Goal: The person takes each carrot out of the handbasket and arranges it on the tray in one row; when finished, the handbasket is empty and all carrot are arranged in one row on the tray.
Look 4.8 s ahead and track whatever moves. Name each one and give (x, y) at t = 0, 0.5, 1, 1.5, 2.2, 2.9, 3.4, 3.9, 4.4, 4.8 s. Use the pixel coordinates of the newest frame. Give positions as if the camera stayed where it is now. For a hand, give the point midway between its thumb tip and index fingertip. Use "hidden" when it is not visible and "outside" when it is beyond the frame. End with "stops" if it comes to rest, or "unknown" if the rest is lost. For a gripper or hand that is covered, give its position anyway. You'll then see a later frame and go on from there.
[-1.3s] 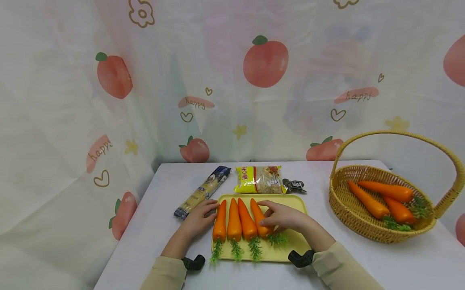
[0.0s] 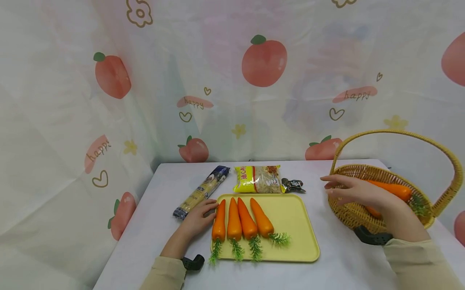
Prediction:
orange carrot with green leaves: (367, 200) (367, 200) (367, 200) (367, 200) (362, 199) (363, 198) (368, 191) (362, 183) (345, 193) (325, 200)
right hand: (331, 186) (359, 182) (370, 186) (369, 189) (368, 192) (367, 190) (373, 184) (366, 177) (351, 183) (331, 192)

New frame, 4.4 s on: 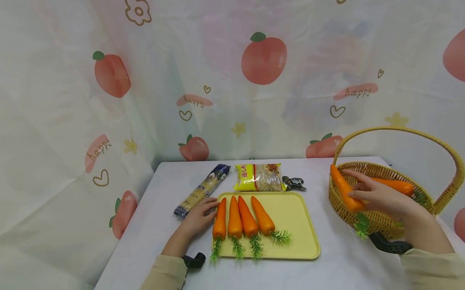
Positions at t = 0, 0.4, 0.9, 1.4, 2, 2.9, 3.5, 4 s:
orange carrot with green leaves: (346, 191) (325, 198) (294, 207) (279, 211) (273, 214) stops
orange carrot with green leaves: (390, 185) (390, 185) (390, 185) (390, 185) (390, 185) (390, 185) (390, 185) (379, 184)
right hand: (351, 181) (332, 190) (299, 200) (283, 204) (278, 207) (284, 207) (322, 187) (368, 169)

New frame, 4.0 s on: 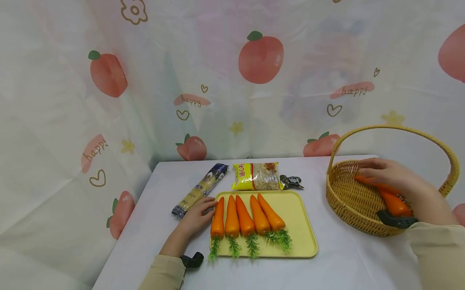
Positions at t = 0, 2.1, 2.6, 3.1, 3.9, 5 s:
orange carrot with green leaves: (373, 182) (378, 191) (376, 183) (367, 173) (341, 187) (289, 212)
right hand: (364, 167) (385, 186) (382, 179) (374, 167) (347, 176) (291, 202)

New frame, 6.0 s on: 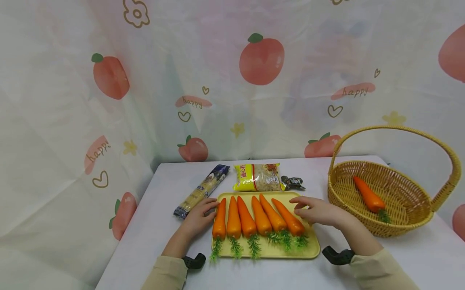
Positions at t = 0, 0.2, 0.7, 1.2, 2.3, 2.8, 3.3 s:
orange carrot with green leaves: (370, 196) (370, 196) (370, 196) (370, 196) (369, 194) (366, 184) hidden
right hand: (299, 206) (315, 193) (357, 174) (372, 178) (376, 185) (371, 175) unknown

